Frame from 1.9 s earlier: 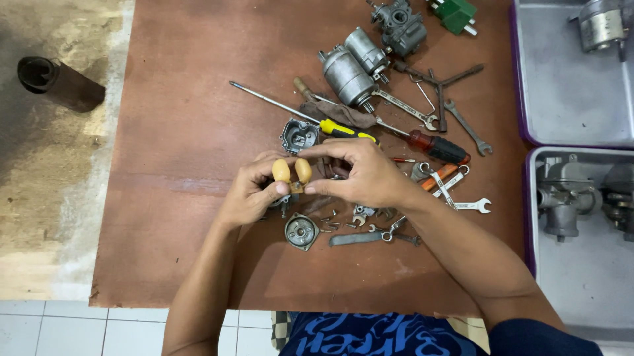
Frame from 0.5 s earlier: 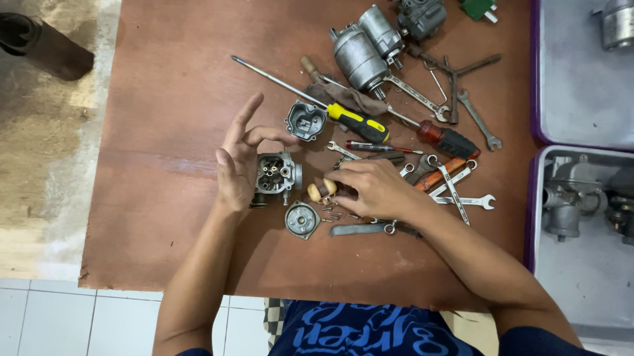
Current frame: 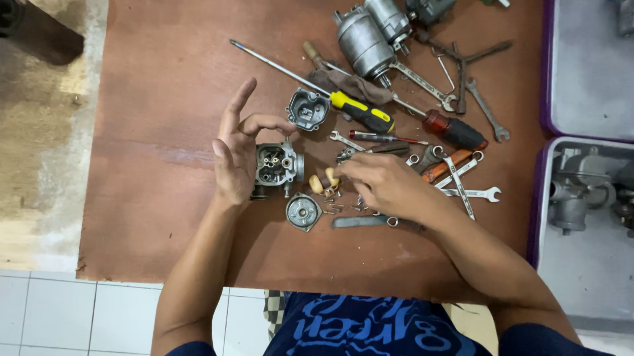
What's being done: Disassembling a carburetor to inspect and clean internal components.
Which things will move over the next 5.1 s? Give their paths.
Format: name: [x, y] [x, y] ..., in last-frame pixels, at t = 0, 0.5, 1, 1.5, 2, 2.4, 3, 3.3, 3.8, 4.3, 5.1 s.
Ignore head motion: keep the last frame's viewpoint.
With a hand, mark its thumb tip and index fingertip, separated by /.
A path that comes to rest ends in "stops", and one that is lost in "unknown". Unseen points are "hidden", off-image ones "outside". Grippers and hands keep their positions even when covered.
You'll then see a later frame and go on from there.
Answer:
small red-shaft tester screwdriver: [383, 137] [383, 137] [383, 137] [383, 137] [383, 137] [383, 137] [383, 137] [370, 136] [371, 136] [366, 138] [372, 137]
left hand: [213, 147]/[251, 81] [219, 145]/[257, 84] [219, 146]/[256, 84] [218, 146]/[257, 84] [212, 148]/[252, 86] [245, 138]/[267, 103] [244, 135]/[274, 114] [246, 130]/[273, 112] [232, 130]/[270, 113] stops
right hand: [354, 178]/[338, 177] [356, 200]/[360, 196] [356, 206]/[364, 201] [360, 197]/[363, 194] [417, 148]/[416, 141] [430, 145]/[431, 138] [377, 161]/[376, 150] [386, 156]/[387, 145] [368, 164]/[374, 160] [370, 160]/[379, 164] [389, 138]/[388, 133]

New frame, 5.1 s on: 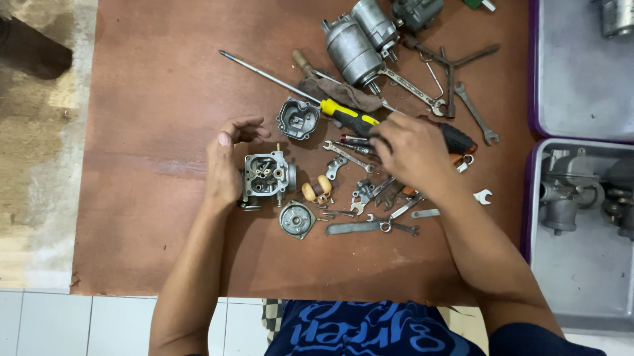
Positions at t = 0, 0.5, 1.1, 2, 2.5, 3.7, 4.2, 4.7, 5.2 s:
open silver carburetor body: [266, 176] [266, 176] [266, 176] [266, 178] [266, 179] [262, 185] stops
small red-shaft tester screwdriver: [359, 141] [348, 140] [339, 155] [236, 174] [213, 191] hidden hidden hidden hidden
short dark brown screwdriver: [363, 150] hidden hidden hidden hidden [355, 179] stops
left hand: [220, 133]/[261, 118] [219, 131]/[264, 119] [218, 129]/[263, 118] [220, 130]/[263, 120] [220, 128]/[262, 118] [240, 137]/[264, 144] [255, 152]/[265, 176] [251, 134]/[269, 159] [254, 133]/[272, 160]
right hand: [377, 141]/[376, 136] [355, 146]/[352, 131] [352, 149]/[359, 148] [295, 136]/[283, 109] [259, 138]/[236, 116] [252, 138]/[237, 162] [228, 149]/[239, 185] [250, 138]/[241, 159] [255, 130]/[246, 150]

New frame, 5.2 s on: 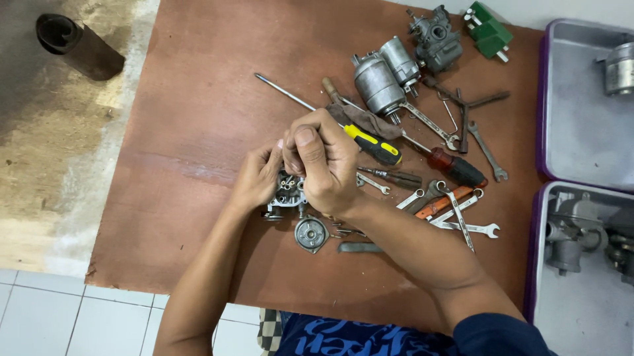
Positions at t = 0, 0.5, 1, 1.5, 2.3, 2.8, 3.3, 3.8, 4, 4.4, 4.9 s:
small red-shaft tester screwdriver: hidden hidden hidden [310, 138] [342, 169] [341, 182] [348, 186] [346, 188] [344, 189] [344, 187] [343, 172]
left hand: [285, 139]/[297, 166] [283, 140]/[296, 166] [285, 145]/[292, 164] [281, 145]/[288, 164] [283, 143]/[298, 156] stops
right hand: [304, 128]/[290, 145] [300, 127]/[285, 147] [296, 137]/[286, 169] [295, 146]/[284, 138] [366, 166]/[348, 163] [362, 182]/[341, 175] [368, 188]/[346, 181] [365, 189]/[347, 184] [364, 191]/[346, 184] [353, 190]/[340, 181] [352, 171]/[338, 167]

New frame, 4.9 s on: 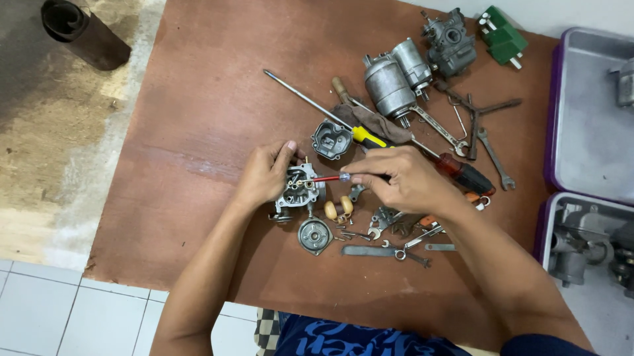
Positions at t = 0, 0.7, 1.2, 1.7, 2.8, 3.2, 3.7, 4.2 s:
open silver carburetor body: [299, 187] [299, 192] [301, 196] [302, 194] [291, 200] stops
small red-shaft tester screwdriver: [347, 177] [346, 173] [337, 161] [319, 149] [321, 200] [324, 205] [322, 202] [327, 205]
left hand: [293, 145]/[302, 160] [308, 161]/[312, 171] [312, 166]/[318, 175] [312, 164]/[315, 181] [306, 162]/[315, 166] stops
right hand: [356, 176]/[342, 171] [356, 171]/[341, 168] [347, 155]/[338, 157] [306, 123]/[333, 127] [303, 194]/[304, 187] [304, 191]/[301, 189] [304, 198]/[307, 183] [307, 192]/[300, 190]

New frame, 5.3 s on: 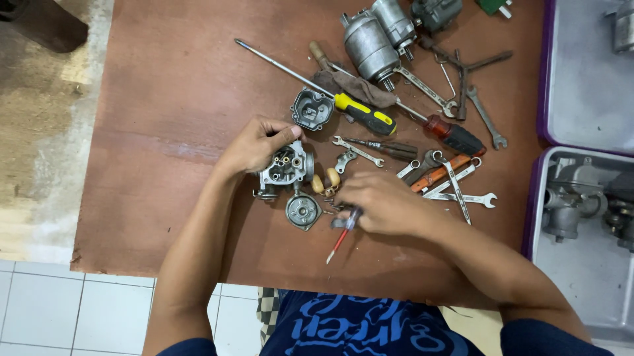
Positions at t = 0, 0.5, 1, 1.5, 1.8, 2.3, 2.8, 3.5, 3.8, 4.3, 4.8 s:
small red-shaft tester screwdriver: [350, 223] [362, 162] stops
small silver open-ended wrench: [359, 151] [359, 151] [355, 148] [356, 148] [357, 144] [320, 180] [311, 189] [304, 193] [302, 188] [303, 182] [301, 177]
left hand: [298, 133]/[306, 141] [297, 134]/[305, 138] [297, 134]/[305, 138] [298, 134]/[306, 138] [298, 134]/[306, 139] [299, 136]/[306, 141] [298, 136]/[306, 143] [299, 136]/[307, 142] [300, 140]/[307, 144] [296, 130]/[311, 140] [294, 133]/[309, 156]
right hand: [345, 213]/[350, 206] [378, 172]/[383, 163] [373, 161]/[379, 161] [374, 162]/[383, 160] [376, 156]/[374, 154] [337, 189]/[334, 187] [323, 201]/[314, 196] [304, 185]/[293, 191] stops

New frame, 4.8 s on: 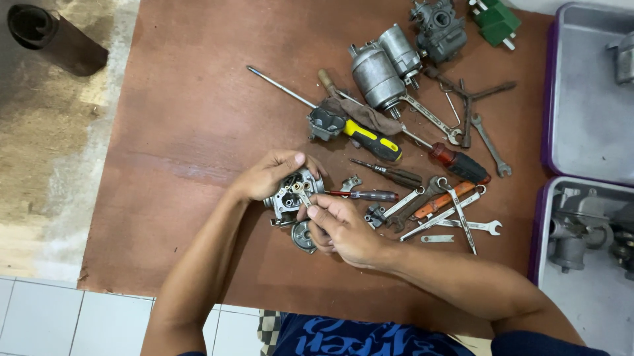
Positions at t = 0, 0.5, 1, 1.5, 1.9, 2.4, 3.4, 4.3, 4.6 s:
open silver carburetor body: [294, 194] [294, 196] [295, 194] [296, 200] [299, 202] [294, 204] [289, 206] stops
small silver open-ended wrench: [307, 202] [309, 200] [313, 197] [317, 193] [312, 182] [315, 182] [315, 208] stops
left hand: [301, 157]/[314, 179] [304, 154]/[316, 174] [304, 154]/[315, 172] [311, 159]/[318, 181] [309, 160]/[312, 182] [312, 159]/[306, 186] [310, 157]/[304, 183] stops
right hand: [312, 207]/[297, 214] [315, 206]/[305, 214] [318, 203]/[308, 212] [327, 194]/[322, 211] [306, 162]/[326, 170] [307, 207]/[311, 177] [307, 200]/[294, 193] [305, 201]/[296, 185] [302, 203]/[297, 188]

